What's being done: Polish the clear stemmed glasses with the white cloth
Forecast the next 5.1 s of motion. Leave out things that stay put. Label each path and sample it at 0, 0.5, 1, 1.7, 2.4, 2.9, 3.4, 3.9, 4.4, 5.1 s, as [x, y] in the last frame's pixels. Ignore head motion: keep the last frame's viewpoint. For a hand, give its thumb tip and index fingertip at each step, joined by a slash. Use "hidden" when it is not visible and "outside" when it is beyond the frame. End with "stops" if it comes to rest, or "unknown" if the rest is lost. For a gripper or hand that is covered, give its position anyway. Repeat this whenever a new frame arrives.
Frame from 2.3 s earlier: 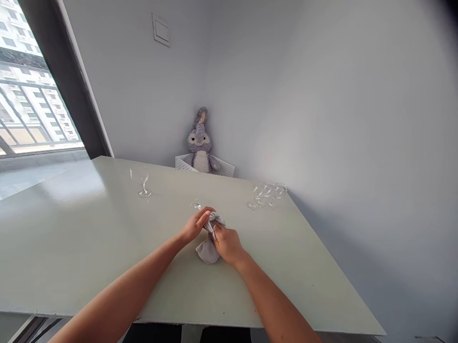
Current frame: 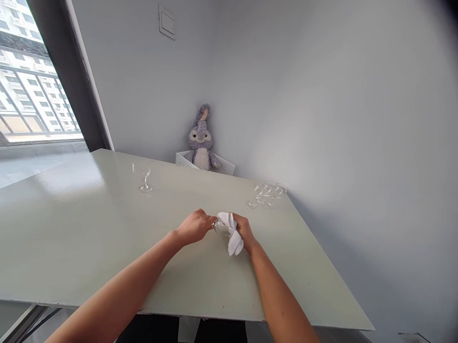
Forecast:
white cloth: [231, 232] [232, 228] [228, 228] [223, 227] [223, 234] [219, 236] [216, 237] [218, 235] [228, 245] [223, 236]
clear stemmed glass: [220, 226] [216, 221] [209, 202] [221, 217] [228, 212] [226, 214] [222, 213] [228, 211] [213, 214] [209, 205]
left hand: [213, 226]/[215, 227] [205, 214]/[216, 209] [198, 206]/[203, 199] [219, 236]/[219, 237] [224, 237]/[225, 236] [223, 235]/[223, 233] [223, 240]/[220, 237] [217, 229]/[220, 231] [214, 216]/[218, 210] [217, 217]/[211, 200]

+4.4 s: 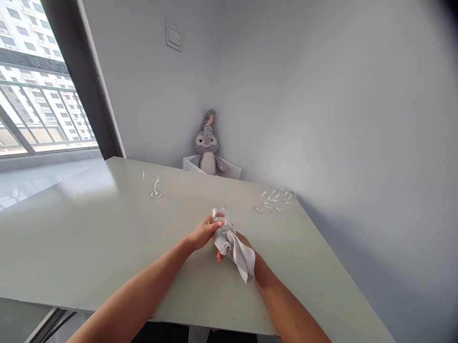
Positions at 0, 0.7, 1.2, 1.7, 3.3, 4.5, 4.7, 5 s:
white cloth: [236, 252] [231, 243] [211, 253] [227, 266] [227, 266] [227, 266] [227, 269] [231, 248]
clear stemmed glass: [220, 221] [217, 211] [206, 212] [231, 233] [265, 204] stops
clear stemmed glass: [152, 185] [152, 185] [152, 185] [152, 185] [152, 185] [201, 192] [202, 206] [201, 206]
left hand: [222, 222]/[226, 216] [225, 224]/[218, 206] [216, 218]/[203, 203] [232, 238]/[228, 218] [177, 204]/[171, 199] [205, 200]/[199, 190] [204, 208]/[198, 197] [204, 210]/[199, 199]
right hand: [225, 234]/[222, 243] [238, 219]/[229, 226] [205, 256]/[208, 242] [229, 226]/[226, 225] [263, 216]/[263, 214] [228, 228]/[232, 240] [218, 241]/[229, 251] [241, 224]/[241, 233]

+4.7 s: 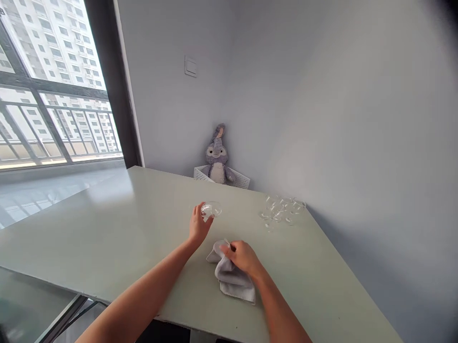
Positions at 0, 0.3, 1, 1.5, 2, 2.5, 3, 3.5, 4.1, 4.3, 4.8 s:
white cloth: [232, 272] [236, 250] [226, 246] [244, 239] [231, 241] [242, 239] [227, 248] [220, 252] [224, 254] [220, 250] [222, 250]
clear stemmed glass: [210, 210] [209, 209] [222, 221] [222, 221] [222, 222] [221, 220] [224, 225] stops
left hand: [213, 213]/[207, 202] [212, 214]/[207, 203] [222, 229]/[228, 218] [225, 227]/[222, 216] [224, 227]/[223, 217] [224, 227]/[222, 217] [223, 231]/[231, 221] [225, 220]/[229, 216] [225, 221]/[229, 218] [225, 219]/[225, 225] [224, 218]/[227, 223]
right hand: [224, 245]/[235, 255] [247, 228]/[247, 238] [225, 238]/[222, 236] [250, 231]/[246, 224] [231, 237]/[229, 226] [251, 229]/[244, 229] [227, 238]/[224, 232] [233, 231]/[227, 231] [233, 233]/[229, 232] [224, 239]/[224, 232] [225, 238]/[225, 232]

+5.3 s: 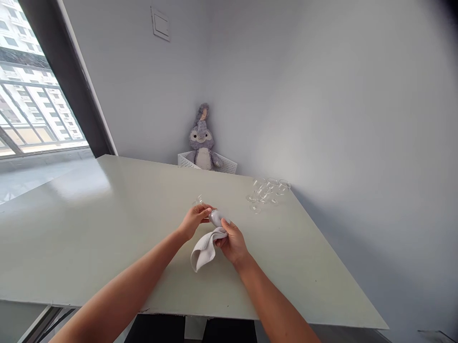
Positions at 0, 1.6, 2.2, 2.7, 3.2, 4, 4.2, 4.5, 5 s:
white cloth: [208, 244] [208, 218] [213, 237] [235, 214] [228, 215] [222, 212] [224, 216] stops
clear stemmed glass: [211, 214] [199, 210] [205, 215] [223, 213] [220, 218] [216, 206] [216, 209] [213, 212] [212, 214]
left hand: [212, 208]/[215, 210] [197, 201]/[199, 209] [210, 214]/[213, 215] [216, 219]/[220, 213] [221, 224]/[218, 222] [220, 234]/[221, 210] unknown
right hand: [223, 218]/[218, 220] [204, 238]/[198, 222] [224, 215]/[213, 217] [232, 215]/[236, 206] [237, 215]/[232, 207] [220, 221]/[217, 218] stops

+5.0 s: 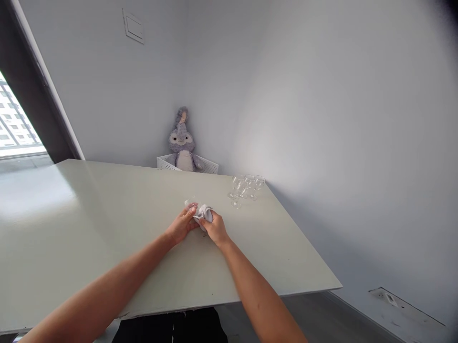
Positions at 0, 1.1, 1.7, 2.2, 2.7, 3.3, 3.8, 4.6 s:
white cloth: [205, 214] [200, 214] [201, 234] [204, 231] [204, 232] [204, 234] [193, 217] [167, 222]
clear stemmed glass: [194, 210] [180, 200] [195, 214] [257, 195] [250, 192] [247, 195] stops
left hand: [196, 207]/[198, 206] [179, 197]/[176, 196] [203, 221]/[197, 203] [208, 225]/[208, 213] [203, 220]/[204, 214] [197, 223]/[202, 212] [186, 203]/[185, 196] [151, 214]/[160, 207]
right hand: [202, 219]/[201, 216] [207, 212]/[198, 216] [202, 220]/[202, 219] [253, 200]/[251, 203] [248, 197]/[247, 200] [221, 227]/[221, 225] [205, 201]/[200, 205] [212, 211]/[206, 220]

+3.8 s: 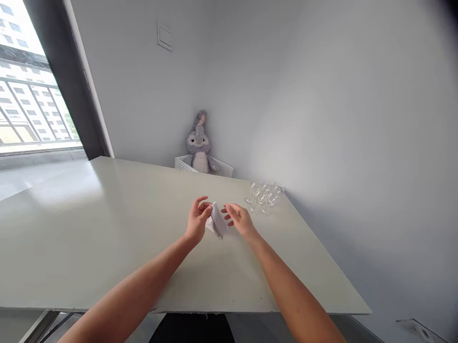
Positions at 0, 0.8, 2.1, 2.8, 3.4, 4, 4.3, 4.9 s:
white cloth: [217, 221] [191, 223] [19, 216] [210, 262] [208, 189] [232, 236] [228, 235] [308, 241]
left hand: [211, 207]/[210, 199] [178, 215]/[185, 208] [71, 204]/[60, 201] [220, 284]/[229, 256] [219, 192]/[219, 188] [222, 215]/[223, 215] [201, 204]/[201, 204] [198, 207]/[204, 209]
right hand: [229, 206]/[223, 210] [233, 216]/[226, 224] [223, 223]/[220, 233] [238, 216]/[233, 226] [242, 214]/[236, 224] [232, 218]/[233, 209] [218, 237]/[215, 228] [303, 233]/[298, 228]

